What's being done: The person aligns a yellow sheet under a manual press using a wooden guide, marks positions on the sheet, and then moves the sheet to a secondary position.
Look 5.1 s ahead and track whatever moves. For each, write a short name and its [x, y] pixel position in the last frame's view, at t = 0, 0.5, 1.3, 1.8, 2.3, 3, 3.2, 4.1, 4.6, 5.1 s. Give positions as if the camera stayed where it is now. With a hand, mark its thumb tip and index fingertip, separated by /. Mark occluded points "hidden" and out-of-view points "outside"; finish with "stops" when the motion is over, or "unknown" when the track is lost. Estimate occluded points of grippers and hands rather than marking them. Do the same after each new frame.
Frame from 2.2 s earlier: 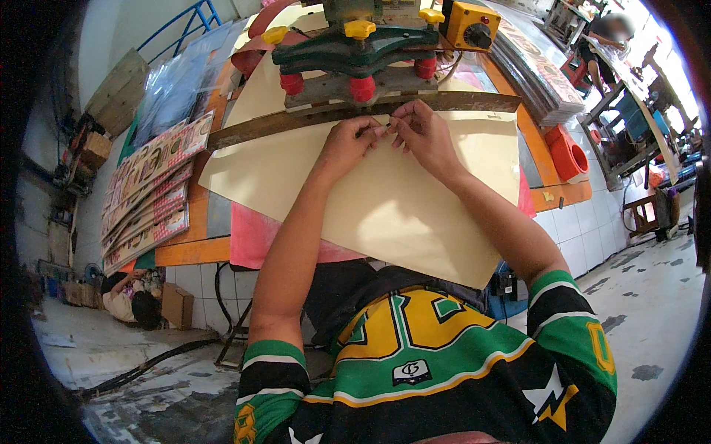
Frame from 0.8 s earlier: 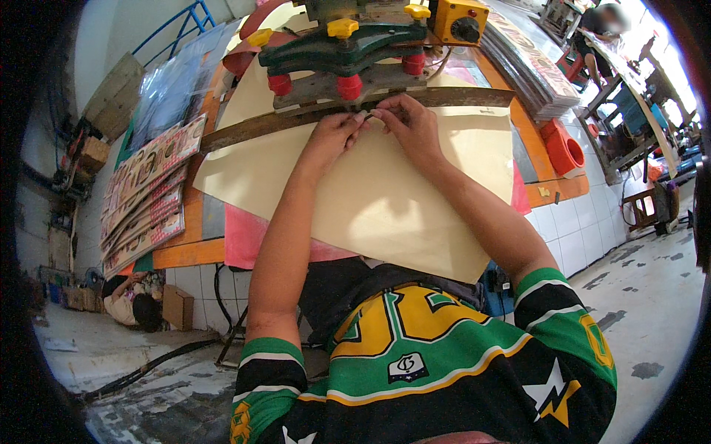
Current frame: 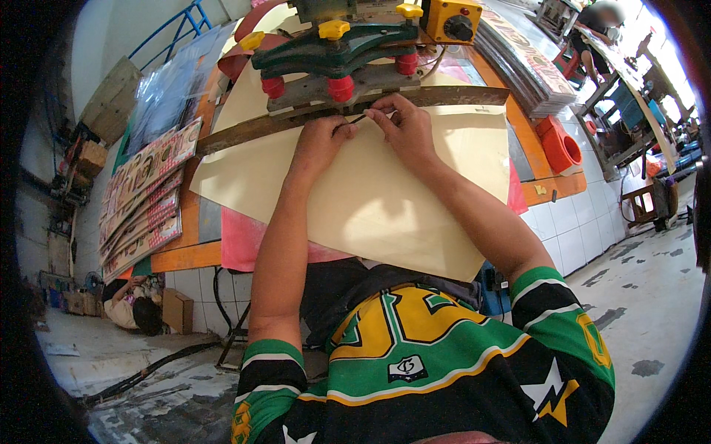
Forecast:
thin dark pen-like tool: [358, 119] [356, 115] [356, 115] [357, 113] [357, 112] [357, 113] [357, 113] [358, 113] [363, 123] [378, 115]
left hand: [356, 127]/[348, 132] [349, 123]/[337, 125] [347, 118]/[336, 120] [348, 115]/[332, 117] [348, 115]/[328, 126] [346, 112]/[330, 124] [347, 112]/[328, 122] [346, 114]/[341, 124] [352, 130]/[347, 145] [361, 122]/[359, 136]
right hand: [370, 112]/[378, 110] [376, 108]/[382, 112] [369, 122]/[380, 95] [367, 124]/[376, 103] [368, 118]/[381, 108] [369, 115]/[377, 115] [371, 116]/[378, 112] [372, 116]/[371, 108] [377, 118]/[375, 111] [386, 121]/[392, 111]

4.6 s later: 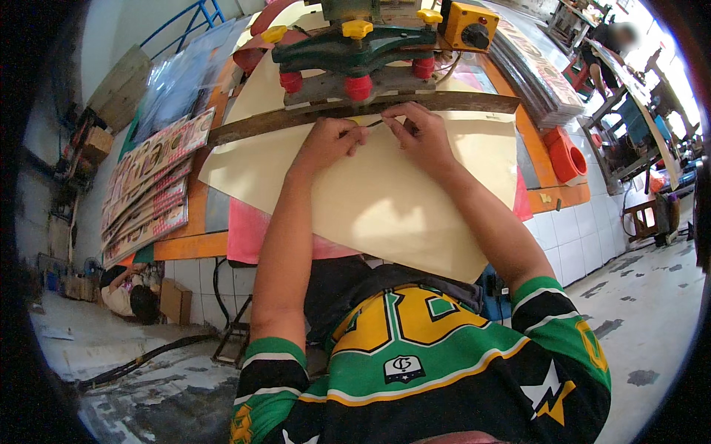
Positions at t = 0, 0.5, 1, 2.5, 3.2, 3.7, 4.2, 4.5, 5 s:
thin dark pen-like tool: [375, 123] [390, 117] [404, 120] [406, 113] [404, 114] [400, 114] [400, 121] stops
left hand: [364, 130]/[358, 144] [373, 122]/[370, 136] [386, 132]/[391, 128] [398, 101]/[409, 107] [399, 99]/[411, 103] [397, 99]/[409, 103] [397, 108]/[401, 117] [397, 110]/[401, 116] [398, 110]/[405, 111]
right hand: [389, 119]/[388, 112] [398, 122]/[405, 114] [402, 129]/[413, 133] [405, 119]/[411, 116] [405, 117]/[411, 115] [399, 119]/[409, 124] [398, 128]/[405, 127] stops

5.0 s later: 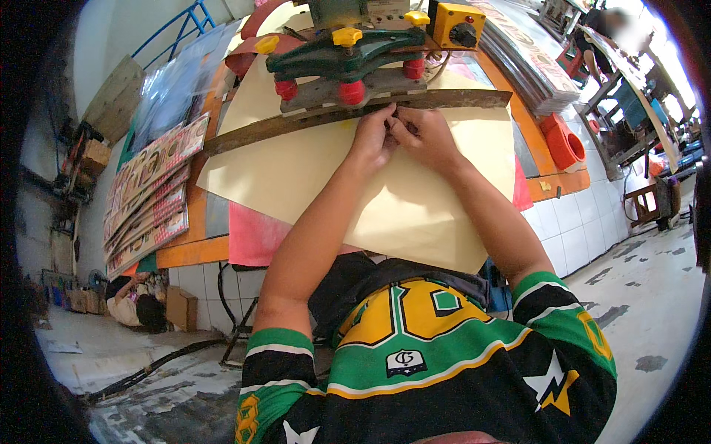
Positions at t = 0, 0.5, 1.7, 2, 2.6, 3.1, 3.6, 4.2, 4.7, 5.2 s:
thin dark pen-like tool: [399, 118] [399, 119] [398, 125] [397, 124] [403, 131] [403, 124] [400, 123] [399, 123] [404, 123] [398, 125]
right hand: [396, 122]/[404, 126] [396, 119]/[403, 133] [401, 109]/[401, 132] [397, 113]/[398, 133] [403, 112]/[401, 126] [404, 105]/[403, 123] [402, 109]/[408, 122] [403, 105]/[400, 129] [404, 108]/[401, 127] [396, 110]/[398, 132]

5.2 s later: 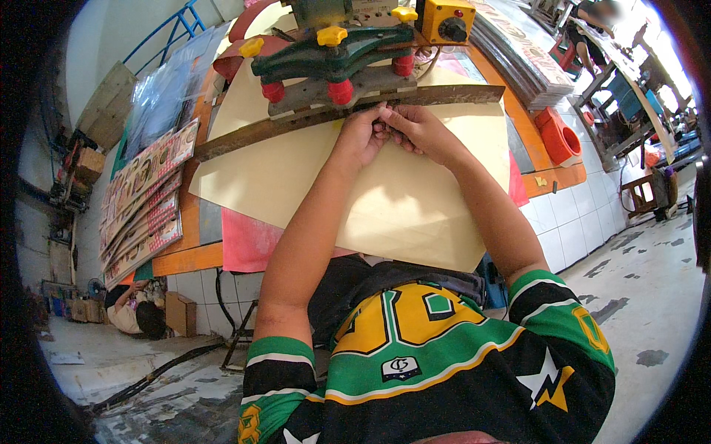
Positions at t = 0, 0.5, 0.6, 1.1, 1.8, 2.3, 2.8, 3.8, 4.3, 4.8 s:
thin dark pen-like tool: [386, 124] [389, 117] [386, 121] [383, 125] [388, 119] [392, 122] [411, 103] [382, 120] [371, 119] [375, 120]
left hand: [381, 106]/[385, 108] [383, 103]/[389, 108] [381, 102]/[387, 107] [383, 106]/[391, 107] [384, 101]/[386, 108] [384, 102]/[386, 106] [389, 109]/[394, 118] [376, 130]/[373, 140] [364, 131]/[353, 141] [373, 132]/[366, 137]
right hand: [383, 110]/[386, 132] [377, 126]/[393, 131] [380, 121]/[392, 135] [387, 104]/[385, 127] [380, 125]/[394, 120] [383, 123]/[394, 119] [400, 101]/[408, 109] [384, 105]/[397, 125] [378, 102]/[388, 129] [379, 99]/[385, 117]

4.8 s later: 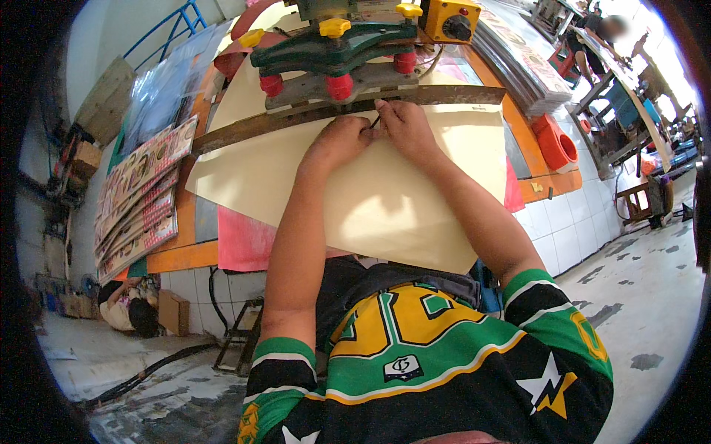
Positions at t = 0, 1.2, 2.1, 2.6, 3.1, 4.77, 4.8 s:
left hand: [372, 134]/[365, 139] [366, 126]/[352, 127] [365, 128]/[356, 125] [379, 133]/[369, 131] [386, 133]/[376, 130] [189, 133]/[181, 127] [192, 135]/[184, 128]
right hand: [379, 102]/[385, 120] [379, 102]/[375, 128] [374, 110]/[377, 135] [387, 109]/[391, 122] [390, 106]/[396, 115] [365, 134]/[380, 135] [364, 134]/[380, 135]

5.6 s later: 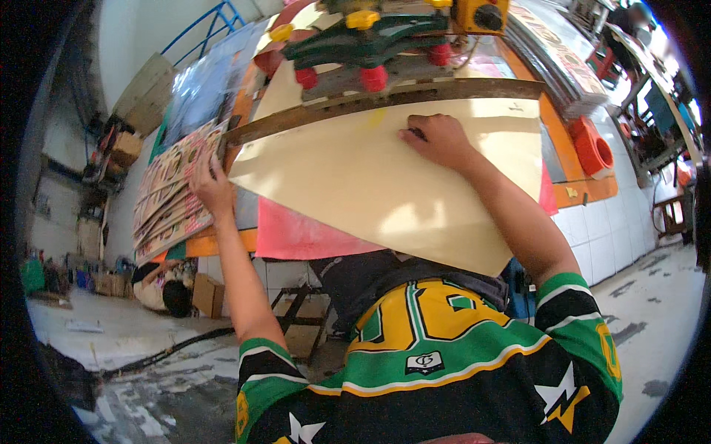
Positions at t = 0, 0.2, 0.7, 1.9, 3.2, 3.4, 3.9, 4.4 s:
thin dark pen-like tool: [418, 133] [418, 133] [425, 132] [574, 72] [580, 75] [580, 75] hidden hidden
large pale yellow sheet: [394, 174] [394, 174] [394, 174] [394, 174] [406, 171] [410, 171] [393, 175] [392, 178]
left hand: [216, 158]/[212, 151] [209, 163]/[206, 157] [213, 162]/[206, 155] [201, 168]/[191, 163] [199, 170]/[192, 166] [199, 168]/[193, 164] [202, 166]/[197, 164] [229, 163]/[228, 160]
right hand: [403, 134]/[419, 135] [403, 135]/[418, 135] [407, 132]/[424, 134] [576, 66]/[578, 65] [533, 119]/[541, 126] [537, 122]/[542, 128] [546, 115]/[542, 120] [548, 109]/[543, 115]

